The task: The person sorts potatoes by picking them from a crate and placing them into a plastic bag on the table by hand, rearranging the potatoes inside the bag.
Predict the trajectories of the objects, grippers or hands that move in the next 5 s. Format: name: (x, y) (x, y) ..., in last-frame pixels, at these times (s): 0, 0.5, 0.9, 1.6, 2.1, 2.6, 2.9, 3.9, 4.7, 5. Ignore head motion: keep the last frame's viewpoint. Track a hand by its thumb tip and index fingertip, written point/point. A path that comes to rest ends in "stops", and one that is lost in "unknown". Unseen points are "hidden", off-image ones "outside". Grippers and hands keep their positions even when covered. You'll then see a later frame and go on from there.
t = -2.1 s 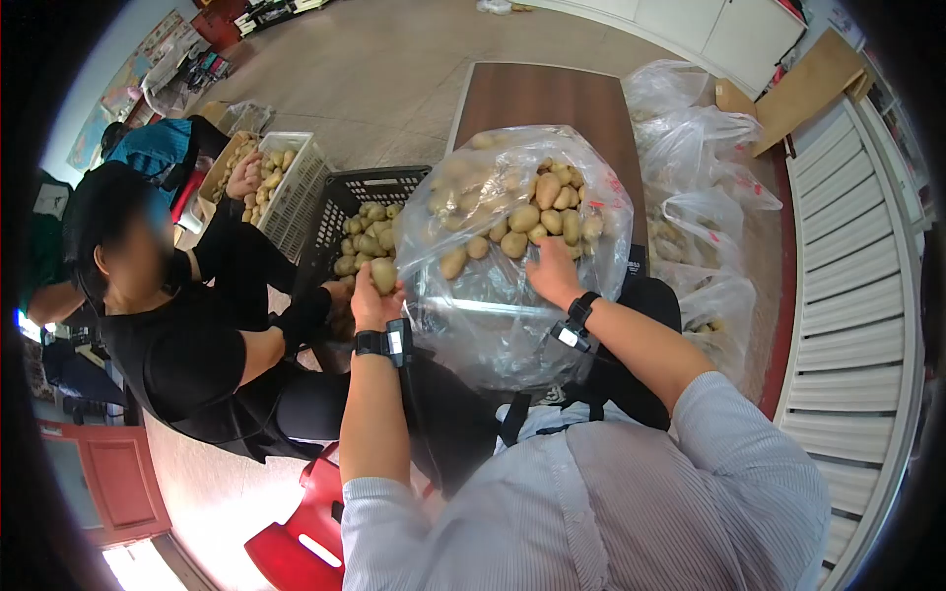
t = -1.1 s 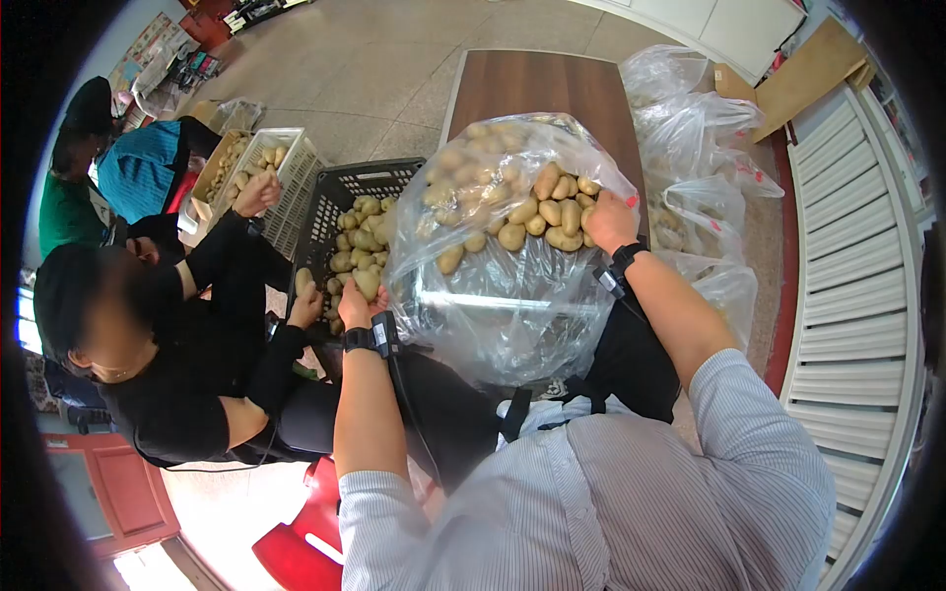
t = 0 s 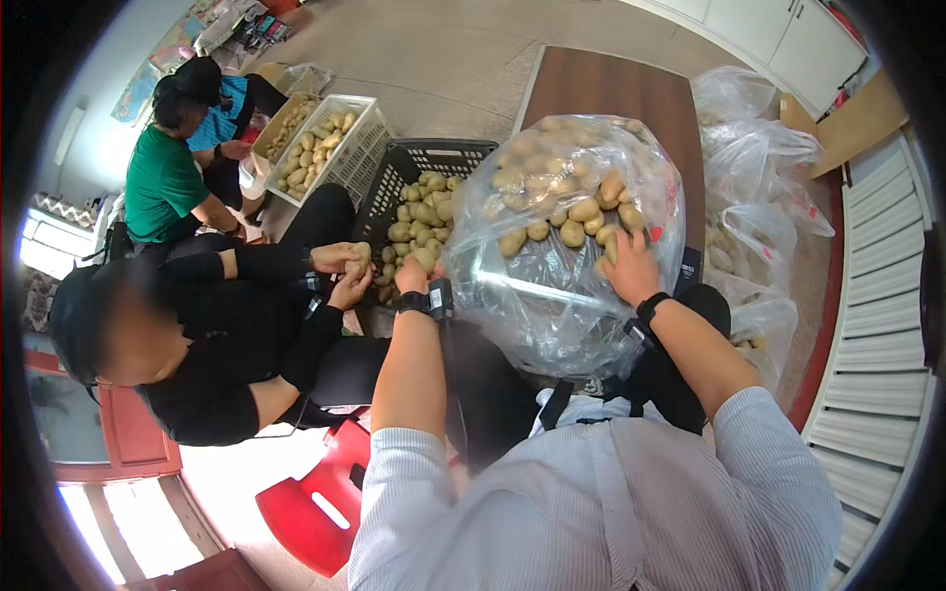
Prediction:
oblong yellow potato: (612, 248) (598, 254) (597, 243) (526, 261) (451, 232) (426, 250) (426, 255) hidden hidden hidden
oval yellow potato: (603, 267) (604, 273) (604, 273) (604, 273) (604, 273) (604, 273) (604, 273) (594, 266) (527, 257) (475, 232)
left hand: (409, 251)/(421, 257) (409, 248)/(421, 253) (453, 229)/(458, 230) (515, 241)/(521, 245) (436, 227)/(447, 225) (412, 245)/(424, 245) (429, 244)/(428, 248) (475, 234)/(480, 235) (516, 238)/(526, 247) (455, 224)/(470, 223)
right hand: (607, 263)/(621, 235) (600, 268)/(605, 248) (599, 258)/(609, 237) (539, 260)/(543, 268) (601, 275)/(600, 272) (609, 312)/(613, 313) (623, 294)/(627, 288) (593, 267)/(593, 265) (575, 261)/(578, 269) (593, 297)/(601, 296)

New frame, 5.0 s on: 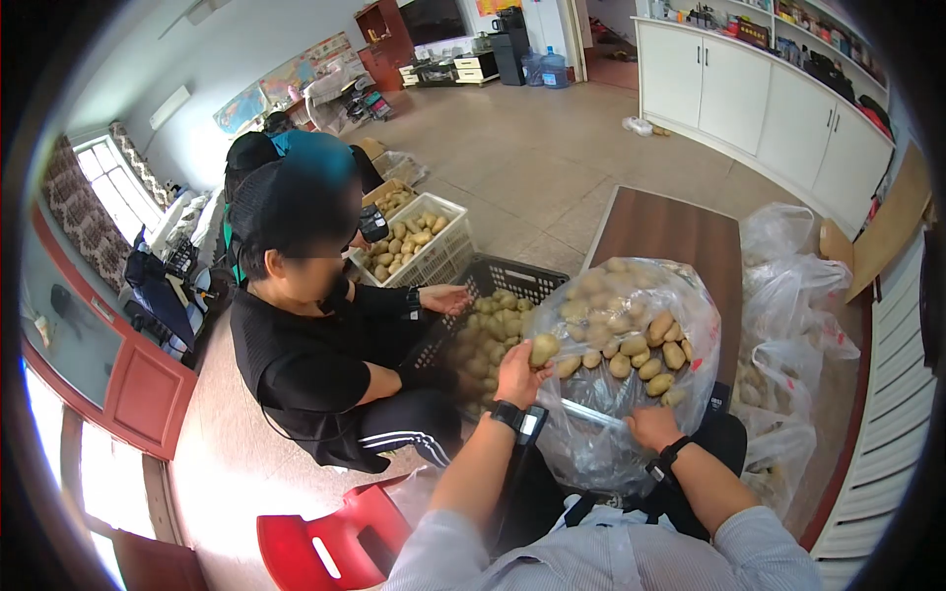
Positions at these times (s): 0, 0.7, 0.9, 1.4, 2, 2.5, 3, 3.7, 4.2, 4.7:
oval yellow potato: (542, 350) (491, 354) (492, 354) (493, 356) hidden hidden hidden hidden hidden hidden
oval yellow potato: (659, 384) (658, 384) (658, 381) (644, 390) (627, 401) (631, 389) (596, 385) (531, 346) (494, 352) hidden
left hand: (529, 340)/(540, 342) (488, 351)/(492, 348) (489, 352)/(491, 350) (500, 361)/(496, 361) (495, 344)/(496, 346) (557, 353)/(557, 352) (595, 369)/(590, 370) (519, 337)/(528, 336) (487, 344)/(496, 344) (486, 345)/(492, 355)
right hand: (630, 420)/(637, 420) (654, 400)/(678, 379) (651, 395)/(672, 369) (641, 409)/(649, 378) (636, 414)/(632, 392) (640, 402)/(638, 383) (599, 395)/(600, 383) (643, 410)/(643, 390) (647, 409)/(646, 398) (646, 403)/(645, 389)

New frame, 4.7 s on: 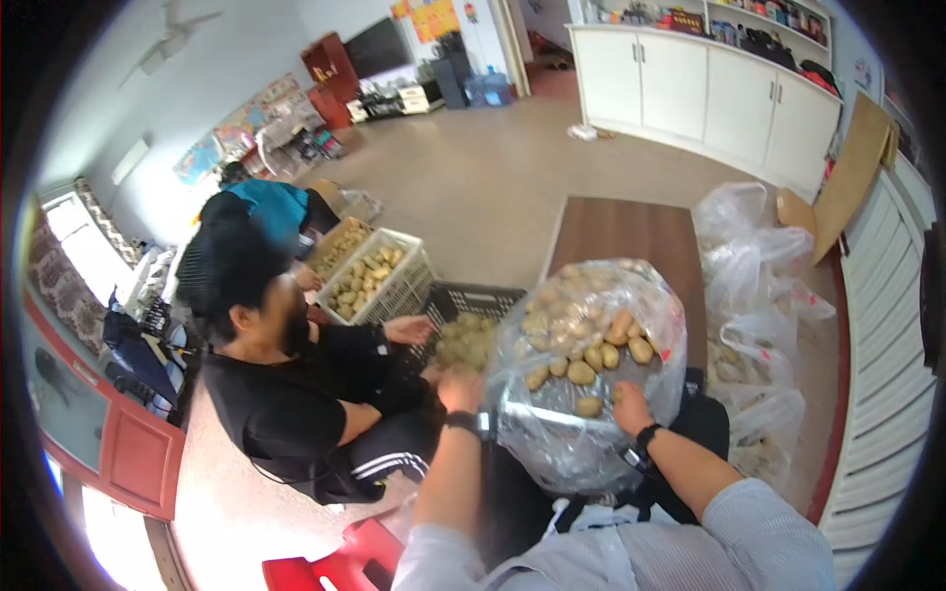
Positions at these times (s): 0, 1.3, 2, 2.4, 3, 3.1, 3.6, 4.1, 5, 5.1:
smooth yellow potato: (588, 406) (502, 387) (457, 377) (456, 379) hidden hidden hidden hidden hidden hidden
small yellow-green potato: (618, 393) hidden (580, 410) (601, 408) (595, 410) (593, 419) (596, 417) (578, 406) (503, 369) (489, 368)
left hand: (454, 368)/(461, 378) (528, 369)/(537, 373) (466, 367)/(472, 363) (457, 374)/(456, 371) (458, 370)/(460, 370) (467, 368)/(470, 367) (525, 373)/(525, 373) (543, 381)/(540, 379) (495, 358)/(504, 361) (479, 358)/(487, 359)
right hand: (619, 400)/(616, 387) (567, 391)/(563, 381) (593, 411)/(584, 402) (607, 418)/(606, 400) (596, 412)/(594, 405) (591, 423)/(591, 414) (599, 412)/(589, 406) (582, 412)/(575, 398) (581, 398)/(586, 384) (587, 396)/(589, 378)

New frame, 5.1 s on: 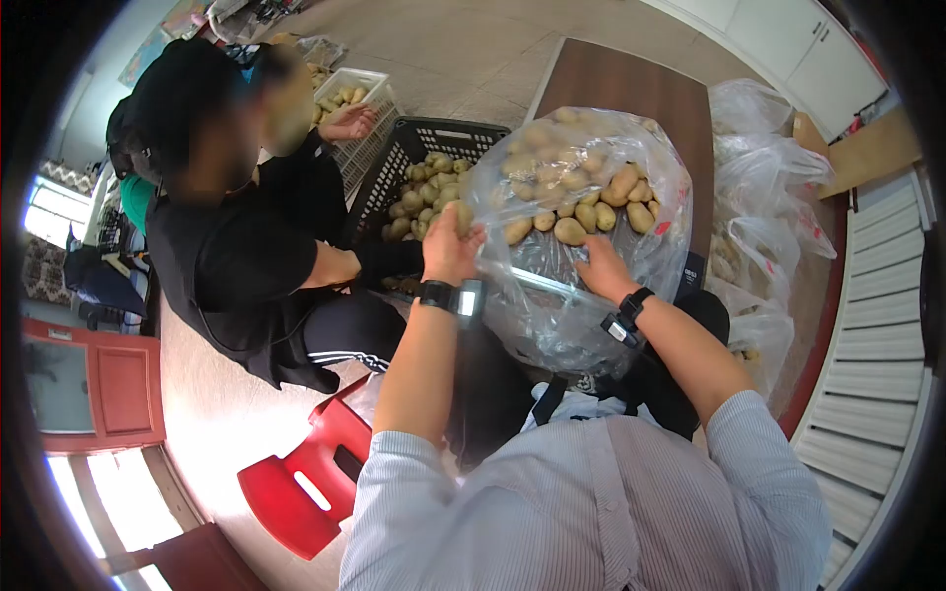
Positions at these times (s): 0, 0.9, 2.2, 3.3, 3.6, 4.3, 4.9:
small yellow-green potato: (461, 217) (418, 234) hidden hidden hidden hidden hidden
plump yellow potato: (569, 230) hidden (562, 256) (446, 219) (431, 229) (423, 236) hidden
oblong yellow potato: (585, 217) (585, 217) (585, 217) (585, 216) (583, 225) (587, 265) (574, 262)
small yellow potato: (605, 217) (605, 217) (605, 217) hidden hidden (595, 245) (602, 247)
left hand: (449, 205)/(460, 205) (416, 230)/(419, 231) (491, 220)/(494, 224) (434, 207)/(447, 206) (419, 216)/(430, 216) (412, 225)/(420, 228) (427, 216)/(431, 216)
right hand: (578, 261)/(582, 240) (578, 266)/(566, 250) (571, 247)/(558, 246) (592, 233)/(591, 206) (588, 236)/(584, 212) (595, 276)/(594, 255) (569, 273)/(580, 264)

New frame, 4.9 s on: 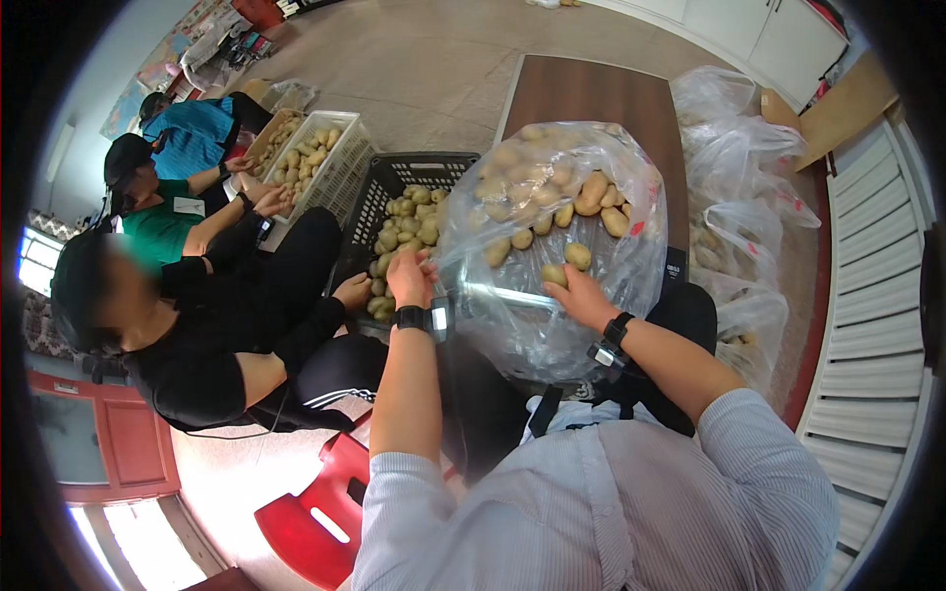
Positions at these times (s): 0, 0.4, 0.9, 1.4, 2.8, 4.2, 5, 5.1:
oblong yellow potato: (554, 275) (514, 268) (428, 250) hidden hidden hidden hidden hidden
left hand: (407, 249)/(411, 249) (487, 247)/(489, 250) (425, 243)/(427, 241) (414, 252)/(417, 251) (560, 312)/(546, 319) (568, 344)/(557, 349) (524, 265)/(523, 268) (513, 250)/(512, 250)
right hand: (549, 287)/(560, 276) (517, 274)/(517, 278) (543, 338)/(553, 311) (576, 314)/(577, 306) (559, 333)/(557, 336) (568, 330)/(573, 343) (570, 195)/(564, 216) (566, 179)/(559, 192)

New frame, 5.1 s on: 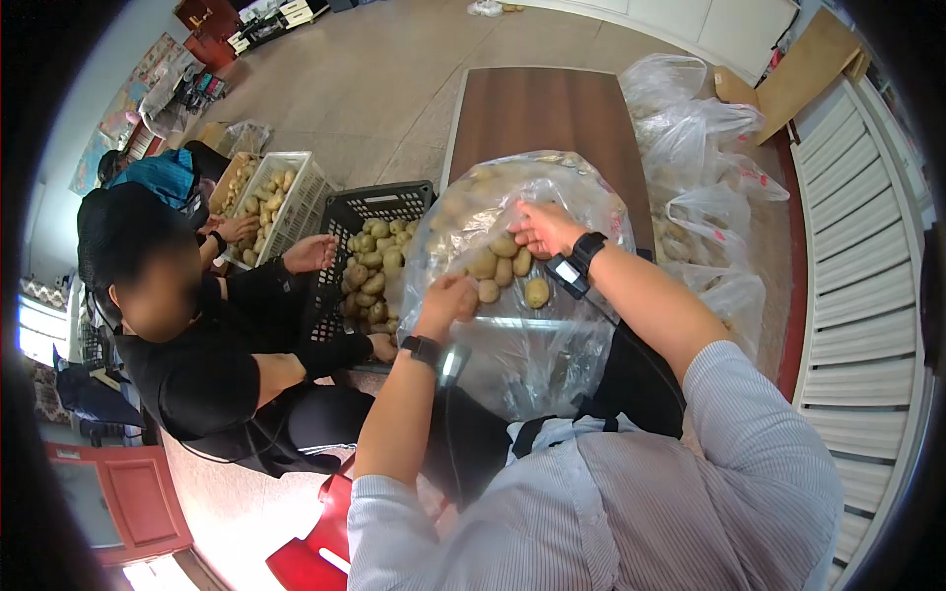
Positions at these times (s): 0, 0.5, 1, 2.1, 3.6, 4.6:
clear plastic bag of potatoes: (516, 273) (515, 254) (519, 256) (514, 272) stops
small yellow potato: (537, 293) (537, 293) (537, 293) (537, 293) (457, 295) (375, 309)
tan potato: hidden hidden hidden hidden (563, 274) (531, 257)
left hand: (469, 281)/(470, 281) (423, 242)/(426, 240) (420, 243)/(426, 242) (452, 273)/(456, 271) (439, 279)/(454, 281) (375, 306)/(379, 309)
right hand: (514, 201)/(511, 214) (512, 138)/(516, 142) (535, 174)/(540, 170) (558, 296)/(554, 289) (497, 296)/(502, 293) (543, 267)/(541, 241)

